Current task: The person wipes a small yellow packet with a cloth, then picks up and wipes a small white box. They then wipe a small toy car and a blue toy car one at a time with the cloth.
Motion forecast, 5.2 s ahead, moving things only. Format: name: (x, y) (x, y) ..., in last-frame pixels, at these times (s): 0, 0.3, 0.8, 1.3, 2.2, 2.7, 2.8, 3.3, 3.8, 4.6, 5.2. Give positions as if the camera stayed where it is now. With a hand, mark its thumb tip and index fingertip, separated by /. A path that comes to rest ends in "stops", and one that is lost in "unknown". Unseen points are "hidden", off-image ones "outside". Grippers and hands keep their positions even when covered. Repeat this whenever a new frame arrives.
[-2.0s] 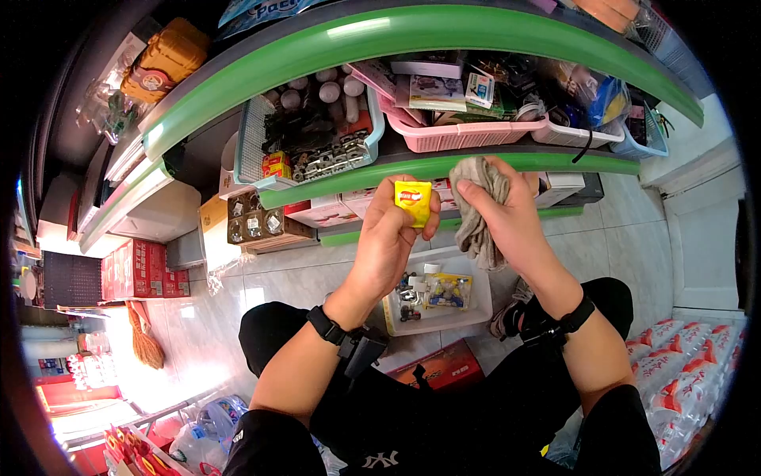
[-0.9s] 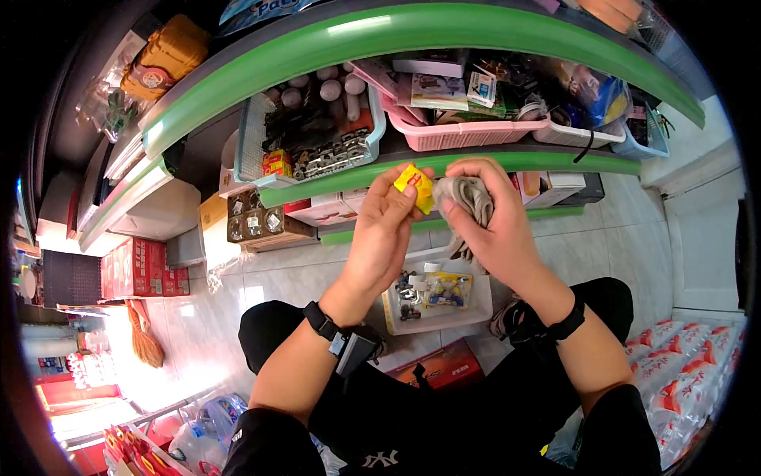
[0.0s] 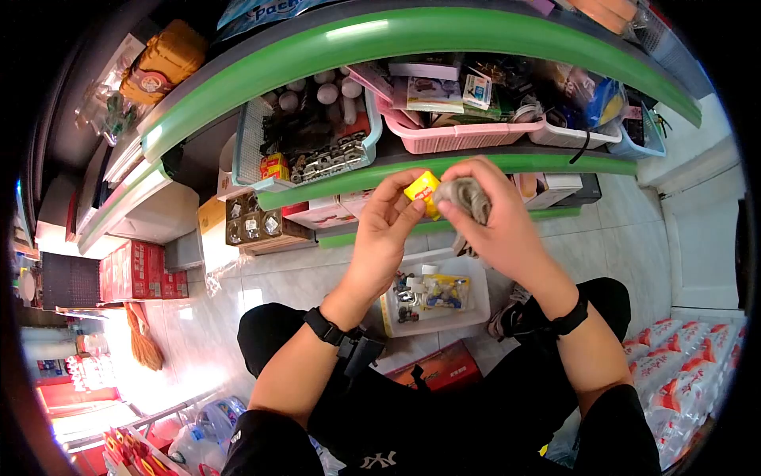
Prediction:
small yellow packet: (424, 193) (429, 204) (414, 212) (420, 201) (423, 217) (406, 194) (419, 198) (474, 131) hidden hidden hidden
grey cloth: (465, 205) (470, 210) (465, 213) (447, 223) (489, 211) (466, 222) (462, 231) (512, 208) (531, 146) (591, 203) (627, 182)
left hand: (421, 200)/(423, 172) (423, 207)/(431, 182) (415, 225)/(428, 180) (417, 220)/(435, 188) (421, 222)/(441, 208) (393, 182)/(417, 173) (396, 184)/(426, 176) (423, 197)/(455, 185) (446, 220)/(463, 231) (433, 275)/(425, 270) (408, 303)/(409, 293)
right hand: (444, 203)/(453, 177) (446, 196)/(453, 180) (445, 203)/(451, 184) (440, 233)/(433, 184) (479, 167)/(468, 167) (438, 227)/(450, 210) (434, 233)/(447, 200) (495, 145)/(482, 136) (540, 78)/(519, 75) (630, 161)/(612, 162) (657, 156)/(653, 161)

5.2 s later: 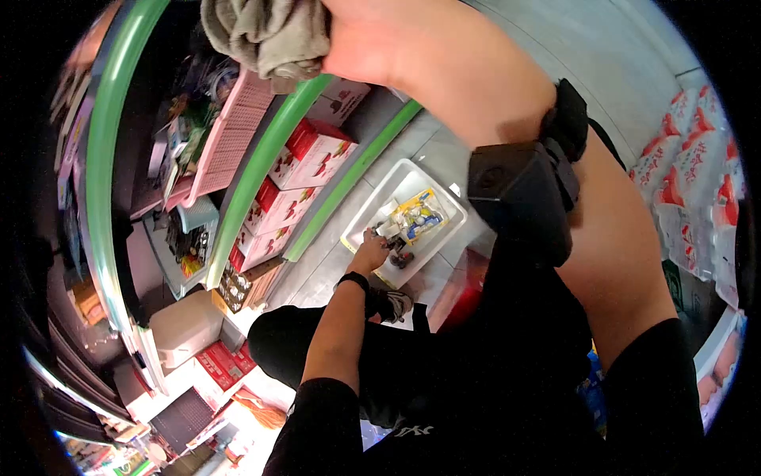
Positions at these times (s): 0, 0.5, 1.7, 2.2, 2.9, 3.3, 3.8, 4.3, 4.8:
grey cloth: (268, 36) (277, 32) (215, 152) (238, 222) (260, 216) (248, 222) (248, 260) (241, 229) (237, 227)
clear packet of gold pieces with white and orange label: hidden hidden hidden (275, 254) (254, 255) (244, 253) (238, 258) stops
clear packet of gold pieces with white label: hidden hidden hidden hidden (252, 247) (253, 267) (244, 272) (225, 249) (227, 245)
left hand: (387, 253)/(385, 243) (391, 244)/(388, 242) (355, 241)/(358, 232) (271, 264)/(266, 245) (263, 255)/(249, 253) (243, 255)/(244, 259) (244, 257)/(243, 259) (246, 263)/(231, 273) (249, 255)/(228, 243)
right hand: outside outside (181, 128)/(181, 147) (234, 255)/(241, 228) (255, 241)/(255, 213) (253, 257)/(245, 231) (253, 277)/(234, 257) (233, 247)/(233, 219) (234, 253)/(231, 226)

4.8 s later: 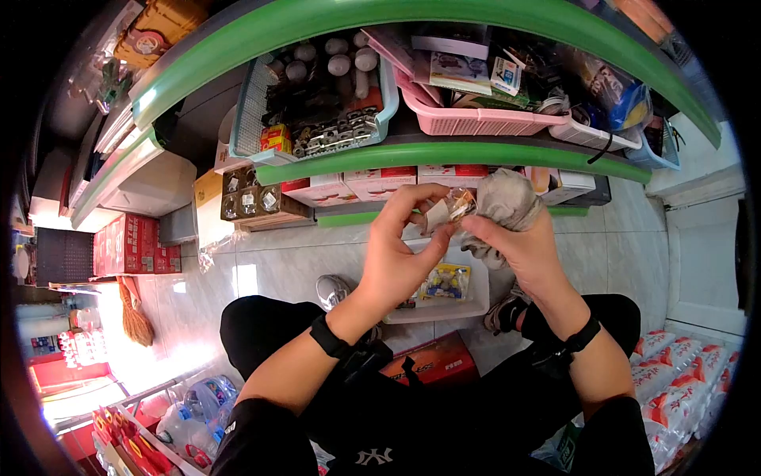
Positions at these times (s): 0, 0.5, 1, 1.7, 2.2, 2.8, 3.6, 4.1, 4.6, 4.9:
grey cloth: (503, 211) (502, 212) (503, 213) (510, 206) (477, 231) (495, 209) (475, 218) (507, 200) (482, 219) (484, 218)
clear packet of gold pieces with white and orange label: (441, 213) (446, 220) (443, 221) (423, 206) (415, 207) (439, 206) (433, 221) (458, 240) (435, 207) (454, 246)
clear packet of gold pieces with white label: (461, 203) (467, 207) (468, 210) (471, 213) (443, 258) hidden hidden hidden hidden hidden
left hand: (445, 226)/(443, 195) (456, 233)/(456, 206) (454, 230)/(455, 207) (423, 204)/(437, 189) (428, 210)/(435, 197) (445, 229)/(447, 208) (444, 231)/(444, 215) (462, 252)/(462, 233) (454, 225)/(452, 200) (469, 266)/(465, 230)
right hand: (470, 220)/(479, 195) (472, 220)/(478, 195) (474, 220)/(479, 193) (483, 211)/(483, 193) (462, 251)/(469, 228) (482, 205)/(479, 187) (462, 220)/(466, 198) (492, 189)/(488, 179) (464, 222)/(470, 200) (468, 219)/(480, 199)

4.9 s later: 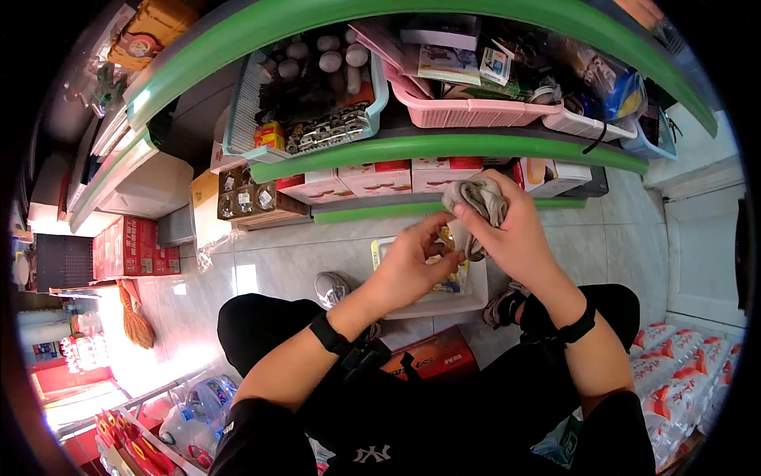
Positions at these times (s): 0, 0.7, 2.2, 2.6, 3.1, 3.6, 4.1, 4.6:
grey cloth: (477, 208) (468, 214) (475, 205) (494, 195) (452, 226) (502, 190) (503, 187) (473, 210)
clear packet of gold pieces with white and orange label: (448, 238) (437, 227) (432, 203) (422, 213) (419, 226) (438, 221) (448, 223) (430, 202)
left hand: (463, 257)/(459, 221) (449, 250)/(453, 213) (443, 217)/(431, 182) (439, 228)/(429, 188) (450, 240)/(450, 216) (442, 225)/(441, 222) (450, 231)/(455, 219) (416, 196)/(434, 193)
right hand: (461, 210)/(472, 189) (457, 225)/(462, 196) (458, 203)/(467, 180) (474, 199)/(479, 172) (459, 240)/(449, 206) (484, 180)/(491, 161) (486, 178)/(494, 157) (455, 210)/(459, 186)

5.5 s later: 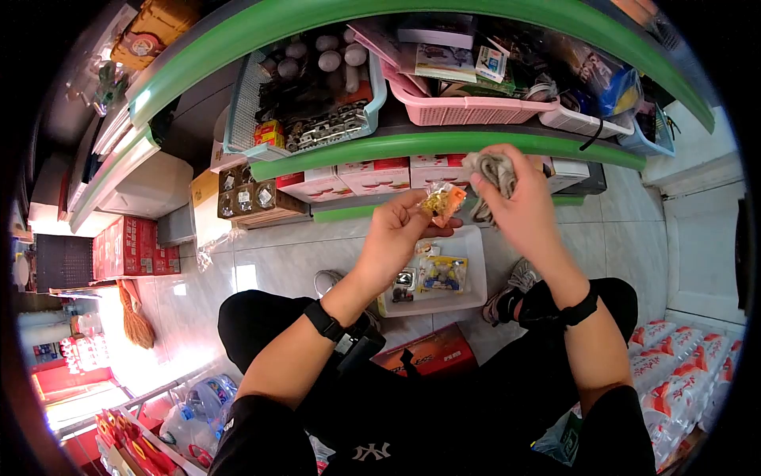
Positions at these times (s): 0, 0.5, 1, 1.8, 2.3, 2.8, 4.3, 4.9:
grey cloth: (490, 181) (474, 192) (461, 208) (481, 191) (460, 204) (442, 220) (465, 205) (457, 209)
clear packet of gold pieces with white and orange label: (441, 202) (442, 206) (427, 198) (431, 208) (435, 222) (417, 226) (429, 212) (433, 216)
left hand: (432, 204)/(447, 196) (430, 205)/(447, 195) (430, 204)/(437, 199) (436, 220)/(438, 204) (444, 234)/(439, 215) (434, 230)/(433, 217) (434, 208)/(434, 204) (428, 206)/(427, 202)
right hand: (475, 180)/(485, 160) (466, 199)/(466, 170) (447, 204)/(457, 181) (464, 192)/(472, 164) (451, 209)/(455, 185) (444, 230)/(443, 200) (447, 206)/(451, 183) (442, 211)/(447, 185)

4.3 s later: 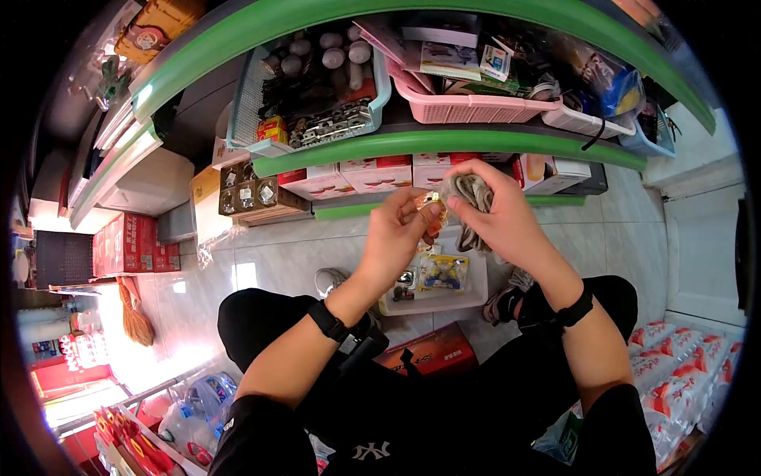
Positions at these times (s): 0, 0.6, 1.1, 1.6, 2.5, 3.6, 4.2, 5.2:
grey cloth: (468, 202) (461, 207) (472, 200) (492, 187) (484, 198) (503, 223) (491, 253) (552, 133)
clear packet of gold pieces with white and orange label: (433, 209) (436, 213) (434, 212) (426, 200) (425, 202) (426, 201) (440, 198) (520, 34)
left hand: (437, 205)/(438, 202) (432, 204)/(430, 199) (429, 204)/(425, 198) (421, 192)/(421, 185) (419, 193)/(421, 189) (427, 197)/(429, 195) (419, 194)/(430, 197) (436, 199)/(459, 217)
right hand: (451, 203)/(455, 180) (446, 208)/(451, 183) (453, 197)/(456, 172) (471, 174)/(476, 157) (462, 181)/(465, 162) (475, 171)/(479, 201) (457, 206)/(459, 221) (552, 56)/(518, 67)

